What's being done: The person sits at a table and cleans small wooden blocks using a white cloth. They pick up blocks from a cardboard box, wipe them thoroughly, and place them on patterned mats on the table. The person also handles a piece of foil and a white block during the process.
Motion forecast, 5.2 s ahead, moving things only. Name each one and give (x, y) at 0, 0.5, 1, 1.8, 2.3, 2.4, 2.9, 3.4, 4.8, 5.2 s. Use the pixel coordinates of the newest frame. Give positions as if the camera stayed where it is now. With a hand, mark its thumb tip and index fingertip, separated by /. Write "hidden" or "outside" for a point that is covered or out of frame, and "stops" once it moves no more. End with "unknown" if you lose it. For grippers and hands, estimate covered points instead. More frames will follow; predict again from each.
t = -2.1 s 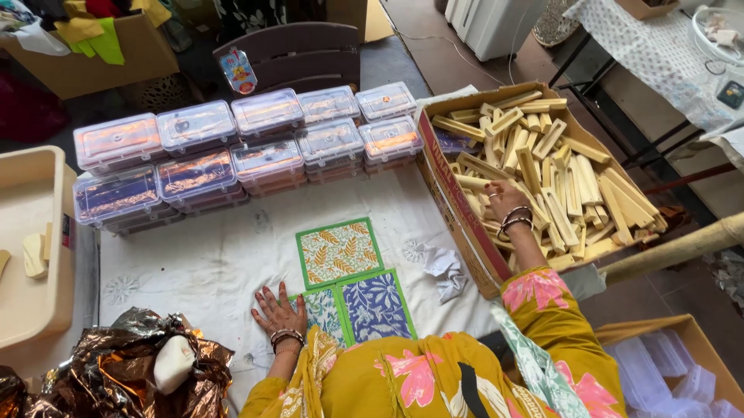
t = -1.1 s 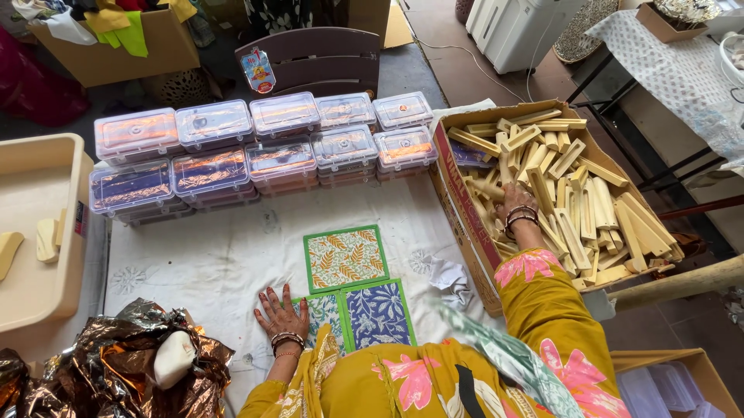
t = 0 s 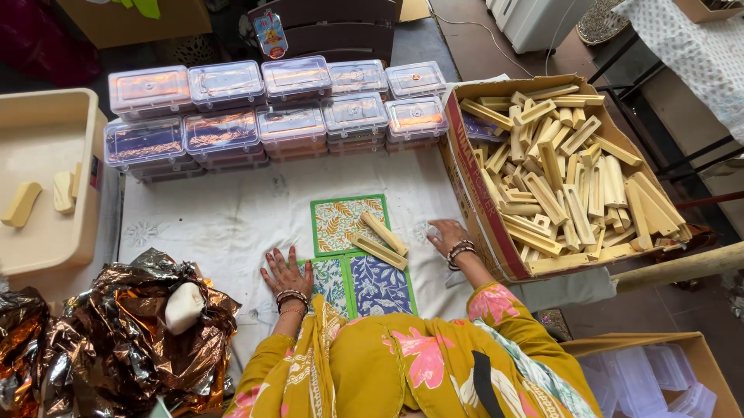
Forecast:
white wiping cloth: (455, 276) (450, 266) (392, 260) (424, 252) (423, 254) (425, 254) (379, 242) (369, 242) (396, 251) (356, 252)
grooved wooden block: (379, 252) (379, 252) (379, 252) (382, 252) (387, 255) (386, 249) (396, 228) (395, 220) (376, 260) (394, 238)
left hand: (308, 262)/(290, 245) (310, 262)/(293, 246) (387, 274)/(386, 245) (362, 259)/(367, 233) (371, 254)/(369, 248) (375, 255)/(369, 253) (385, 236)/(388, 245) (378, 235)/(384, 241) (371, 269)/(363, 258) (384, 268)/(381, 257)
right hand: (428, 236)/(430, 220) (454, 279)/(447, 259) (399, 256)/(396, 251) (432, 264)/(429, 251) (434, 264)/(428, 250) (436, 261)/(431, 247) (380, 240)/(381, 228) (382, 240)/(383, 229) (393, 253)/(395, 244) (370, 248)/(371, 238)

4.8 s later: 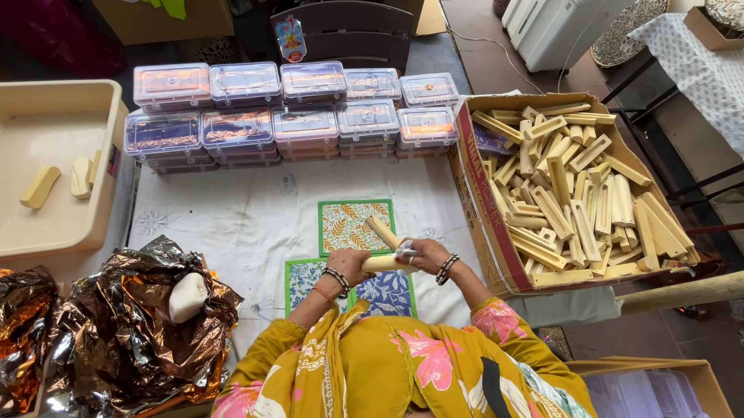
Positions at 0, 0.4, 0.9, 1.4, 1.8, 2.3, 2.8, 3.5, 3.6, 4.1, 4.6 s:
white wiping cloth: (405, 253) (370, 248) (416, 239) (395, 249) (397, 266) (376, 250) (413, 242) (412, 268) (412, 264) (386, 254) (428, 232)
grooved wooden block: (382, 264) (401, 243) (383, 232) (384, 236) (377, 266) (405, 251) (363, 240) (344, 243) (345, 245) (349, 253) (349, 253)
grooved wooden block: (386, 235) (386, 235) (386, 235) (386, 235) (386, 235) (386, 235) (386, 235) (385, 250) (387, 263) (412, 246) (395, 243)
left hand: (375, 274)/(367, 263) (388, 274)/(386, 263) (386, 262)/(376, 243) (376, 251)/(382, 223) (367, 276)/(366, 263) (389, 275)/(378, 265) (362, 262)/(355, 258) (365, 264)/(362, 229) (367, 270)/(370, 239) (389, 275)/(386, 262) (389, 275)/(379, 254)
right hand: (398, 259)/(400, 251) (377, 252)/(379, 242) (427, 222)/(415, 227) (390, 255)/(393, 247) (392, 275)/(396, 263) (373, 256)/(381, 248) (404, 241)/(413, 237) (405, 270)/(415, 254) (407, 276)/(408, 258) (379, 254)/(385, 243) (438, 216)/(424, 232)

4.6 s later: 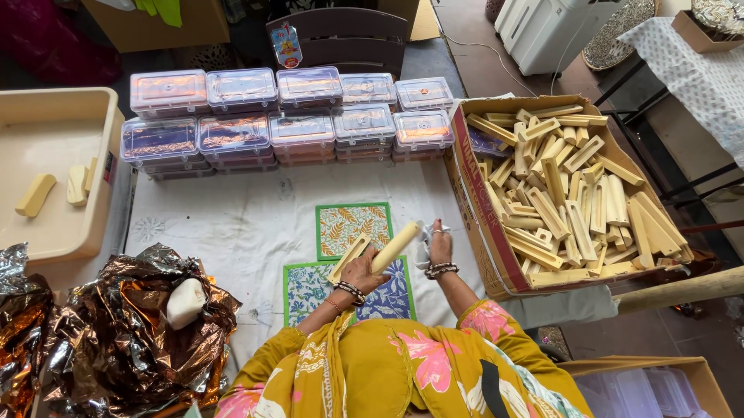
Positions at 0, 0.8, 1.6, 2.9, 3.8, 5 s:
white wiping cloth: (428, 236) (388, 275) (439, 273) (404, 251) (382, 259) (428, 239)
grooved wooden block: (395, 247) (381, 276) (361, 243) (392, 263) (378, 262) (387, 249)
left hand: (390, 279)/(379, 258) (380, 288)/(382, 265) (361, 265)/(350, 258) (394, 279)/(389, 268) (384, 270)/(384, 230) (365, 262)/(365, 262)
right hand: (438, 219)/(424, 235) (386, 289)/(381, 267) (439, 277)/(428, 263) (402, 253)/(399, 245) (383, 270)/(390, 259) (426, 240)/(430, 247)

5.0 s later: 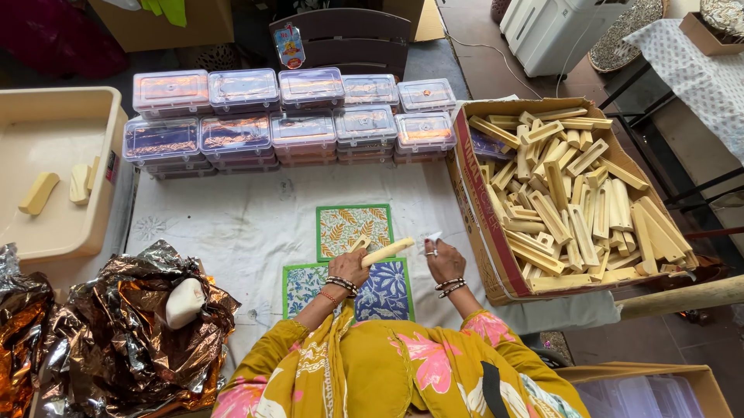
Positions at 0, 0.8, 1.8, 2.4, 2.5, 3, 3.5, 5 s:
white wiping cloth: (429, 242) (431, 271) (408, 262) (383, 271) (385, 269) (402, 290) (397, 282) (418, 253)
grooved wooden block: (352, 254) (350, 259) (396, 255) (378, 280) (378, 281) (360, 256) (353, 258) (353, 258)
grooved wooden block: (387, 251) (389, 297) (389, 297) (389, 297) (389, 297) (386, 298) (380, 286) (396, 255)
left hand: (365, 263)/(365, 263) (340, 275)/(332, 265) (396, 277)/(384, 266) (377, 286)/(380, 259) (375, 287)/(377, 262) (351, 271)/(343, 261) (376, 294)/(374, 272) (390, 274)/(384, 279)
right hand: (426, 242)/(430, 249) (434, 279)/(433, 262) (407, 244)/(405, 256) (380, 291)/(393, 279) (383, 291)/(396, 274) (394, 297)/(399, 277) (405, 292)/(398, 281) (428, 234)/(414, 251)

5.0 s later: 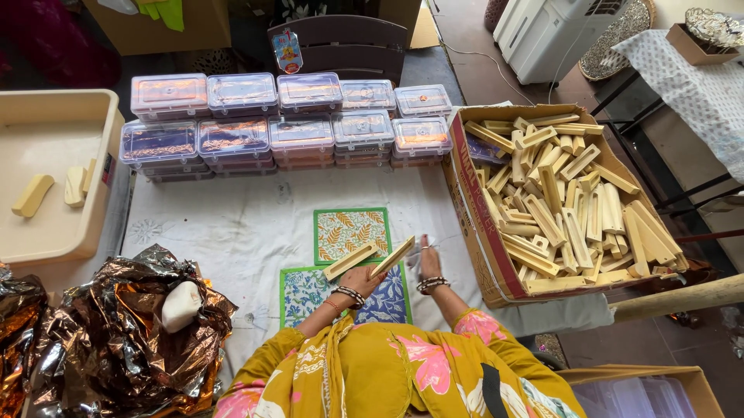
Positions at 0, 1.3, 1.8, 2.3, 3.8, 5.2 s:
white wiping cloth: (415, 254) (373, 265) (421, 247) (418, 256) (382, 245) (409, 238)
grooved wooden block: (350, 260) (350, 260) (349, 257) (348, 253) (389, 255) (376, 262)
grooved wooden block: (393, 257) (399, 257) (363, 254) (356, 255) (396, 257) (380, 267)
left hand: (387, 275)/(380, 280) (387, 296)/(387, 281) (365, 276)/(358, 271) (343, 274)/(335, 260) (395, 292)/(382, 261) (370, 289)/(360, 280)
right hand: (425, 235)/(411, 252) (367, 276)/(378, 261) (410, 254)/(427, 249) (416, 276)/(415, 262) (383, 252)/(386, 248) (398, 243)/(416, 234)

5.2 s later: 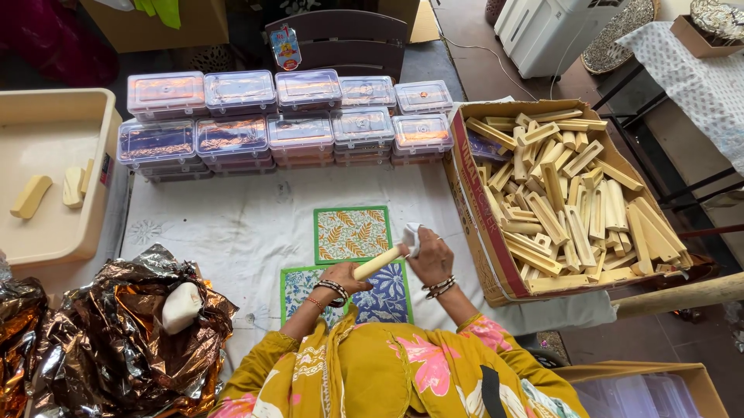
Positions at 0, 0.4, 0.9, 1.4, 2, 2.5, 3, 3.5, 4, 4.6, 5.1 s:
white wiping cloth: (410, 238) (378, 270) (419, 239) (373, 253) (381, 287) (392, 277) (373, 263) (419, 250) (378, 258) (388, 281) (430, 253)
grooved wooden block: (378, 262) (401, 268) (390, 264) (388, 254) (380, 268) (373, 279) (393, 257) (392, 260) (392, 254) (379, 286) (373, 263)
grooved wooden block: (381, 267) (404, 272) (393, 270) (395, 258) (383, 274) (373, 286) (397, 261) (396, 268) (400, 263) (380, 290) (374, 268)
left hand: (371, 289)/(362, 280) (386, 297)/(376, 293) (386, 296)/(380, 282) (394, 292)/(381, 270) (373, 289)/(378, 255) (365, 296)/(360, 277) (382, 293)/(375, 286) (387, 298)/(384, 280) (397, 303)/(385, 282) (371, 284)/(384, 264) (361, 280)/(353, 267)
right hand: (399, 244)/(417, 234) (372, 276)/(385, 270) (414, 231)/(417, 240) (383, 258)/(382, 253) (379, 293)/(380, 276) (385, 296)/(392, 271) (369, 277)/(378, 262) (428, 231)/(422, 236) (384, 258)/(386, 255) (379, 300)/(386, 276) (420, 266)/(436, 245)

